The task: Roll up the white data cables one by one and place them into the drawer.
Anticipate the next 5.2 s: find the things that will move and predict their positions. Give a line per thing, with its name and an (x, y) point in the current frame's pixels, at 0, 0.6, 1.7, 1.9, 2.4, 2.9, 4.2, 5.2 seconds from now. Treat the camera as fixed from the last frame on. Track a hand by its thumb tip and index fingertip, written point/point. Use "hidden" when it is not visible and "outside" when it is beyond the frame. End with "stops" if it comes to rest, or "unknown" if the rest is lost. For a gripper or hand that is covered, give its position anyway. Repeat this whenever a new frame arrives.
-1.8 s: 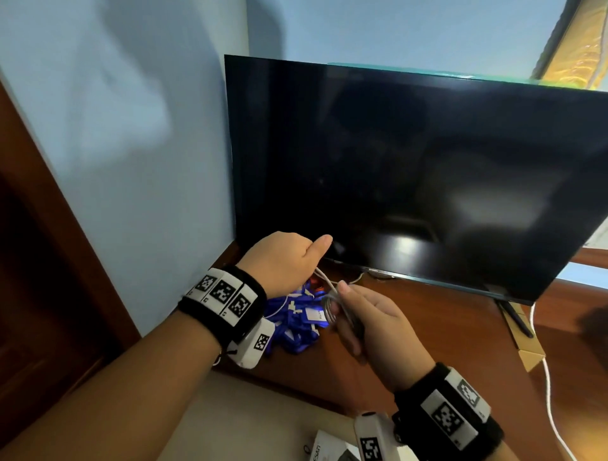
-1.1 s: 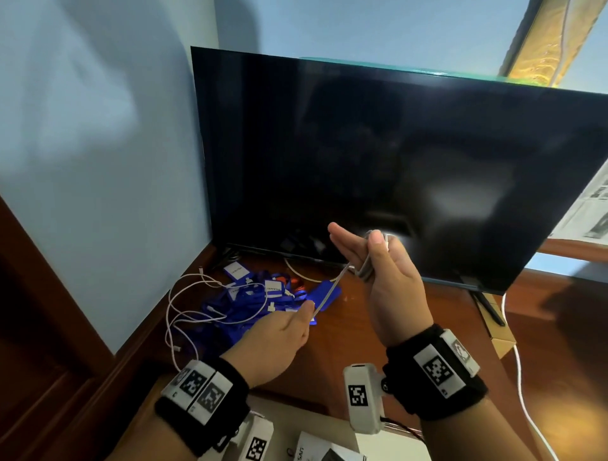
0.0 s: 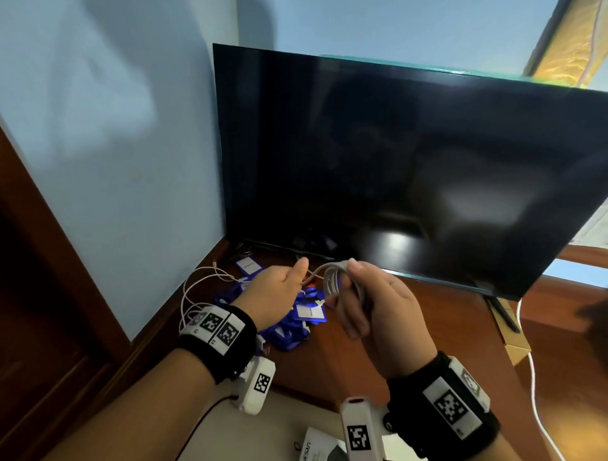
white data cable: (333, 277) (369, 269) (332, 321) (332, 315) (331, 315) (323, 327) (291, 345) (299, 334)
left hand: (307, 259)/(288, 293) (349, 334)/(336, 370) (312, 312)/(304, 318) (308, 310)/(310, 311) (309, 319)/(309, 322) (303, 308)/(317, 306) (289, 297)/(289, 290) (298, 331)/(302, 315)
right hand: (353, 262)/(338, 289) (384, 241)/(359, 251) (328, 293)/(324, 333) (338, 281)/(326, 325) (337, 283)/(333, 326) (332, 294)/(310, 313) (300, 340)/(294, 331) (307, 333)/(315, 321)

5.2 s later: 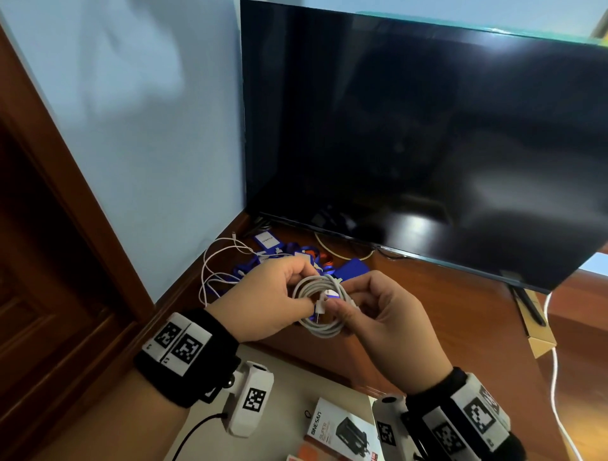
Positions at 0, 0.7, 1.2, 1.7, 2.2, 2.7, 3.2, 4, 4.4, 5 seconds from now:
white data cable: (321, 306) (337, 308) (337, 320) (320, 332) (314, 339) (315, 334) (311, 336) (212, 412) (179, 445) (164, 446)
left hand: (319, 303)/(324, 287) (336, 305)/(332, 292) (328, 311)/(333, 299) (309, 319)/(310, 299) (301, 328)/(303, 312) (295, 332)/(295, 317) (279, 332)/(284, 320) (212, 400)/(216, 389) (184, 421)/(194, 423) (181, 402)/(189, 391)
right hand: (331, 306)/(339, 295) (343, 296)/(346, 302) (346, 299)/(347, 305) (335, 316)/(335, 316) (322, 321)/(320, 309) (327, 316)/(325, 314) (317, 321)/(322, 318) (243, 389)/(244, 381) (269, 399)/(267, 390) (252, 378)/(250, 370)

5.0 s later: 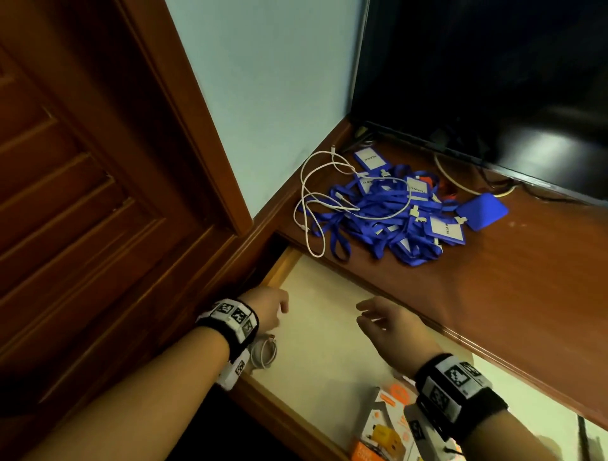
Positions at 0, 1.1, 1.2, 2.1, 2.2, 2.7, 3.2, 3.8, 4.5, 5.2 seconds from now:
white data cable: (333, 195) (321, 178) (333, 150) outside outside outside outside (544, 205) (586, 216) (595, 248)
white data cable: hidden (312, 198) (325, 192) outside outside (537, 421) stops
left hand: (279, 319)/(286, 310) (271, 216)/(268, 186) (291, 196)/(282, 152) outside outside outside outside/(599, 196) (464, 259)/(500, 195) (550, 194)/(499, 237) outside/(569, 222)
right hand: (358, 318)/(355, 309) (345, 158)/(342, 169) (378, 112)/(373, 125) outside outside outside outside outside outside outside/(574, 310)

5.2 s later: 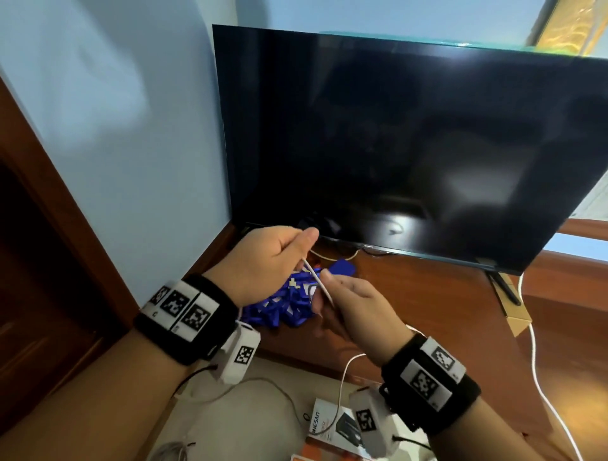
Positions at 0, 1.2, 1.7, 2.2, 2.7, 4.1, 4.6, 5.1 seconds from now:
white data cable: (315, 276) (393, 238) (362, 244) (364, 244) (400, 226) (363, 268) (357, 279) (357, 288)
left hand: (313, 228)/(295, 266) (338, 259)/(309, 290) (357, 231)/(342, 270) (343, 241)/(322, 272) (374, 291)/(348, 319) (343, 283)/(349, 285) (333, 286)/(333, 269) (334, 292)/(339, 284)
right hand: (322, 270)/(315, 309) (413, 199)/(407, 231) (359, 242)/(359, 266) (384, 213)/(373, 247) (391, 217)/(386, 236) (381, 241)/(371, 263) (374, 252)/(367, 272) (366, 257)/(362, 279)

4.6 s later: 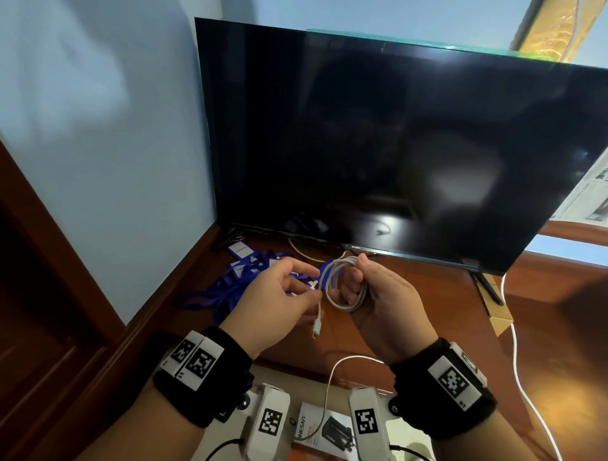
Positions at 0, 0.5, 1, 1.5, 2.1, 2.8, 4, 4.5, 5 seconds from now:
white data cable: (343, 284) (343, 293) (344, 299) (327, 301) (330, 299) (327, 303) (327, 296) (295, 303) (242, 351)
left hand: (319, 291)/(319, 274) (320, 297)/(325, 289) (326, 290)/(338, 290) (316, 285)/(323, 286) (312, 309)/(310, 298) (311, 303)/(303, 298) (311, 336)/(297, 309) (284, 321)/(283, 307) (235, 352)/(233, 354)
right hand: (360, 256)/(353, 278) (353, 262)/(348, 285) (355, 268)/(353, 294) (338, 284)/(331, 297) (342, 287)/(338, 304) (337, 292)/(334, 309) (345, 283)/(333, 296) (310, 294)/(299, 302) (253, 344)/(259, 346)

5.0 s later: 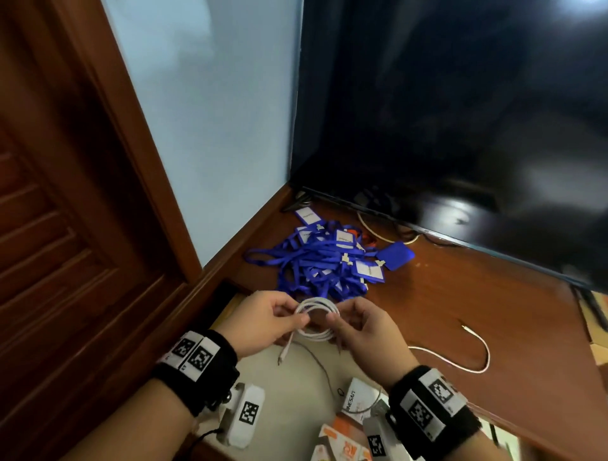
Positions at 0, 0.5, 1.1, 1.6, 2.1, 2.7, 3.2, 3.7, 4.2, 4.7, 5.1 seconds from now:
white data cable: (316, 318) (275, 351) (289, 367) (252, 360) (233, 352) (233, 355) (233, 355) (233, 355) (233, 355) (233, 355) hidden
white data cable: (418, 350) (418, 350) (359, 357) (322, 344) (306, 336) (351, 329) (350, 277) (396, 306) (428, 316) (407, 202) (433, 268)
left hand: (307, 317)/(304, 318) (225, 340)/(230, 334) (230, 358)/(233, 355) (255, 311)/(253, 312) (243, 307)/(243, 309) (261, 306)/(261, 308) (318, 292)/(323, 286) (452, 260)/(478, 225) (502, 221)/(498, 242) (455, 177)/(450, 188) (441, 275)/(424, 308)
right hand: (327, 314)/(332, 317) (287, 355)/(289, 357) (302, 374)/(304, 377) (260, 362)/(264, 365) (242, 360)/(244, 362) (289, 347)/(307, 343) (367, 279)/(366, 269) (491, 225)/(482, 177) (578, 266)/(566, 248) (566, 251)/(532, 294) (602, 139)/(567, 170)

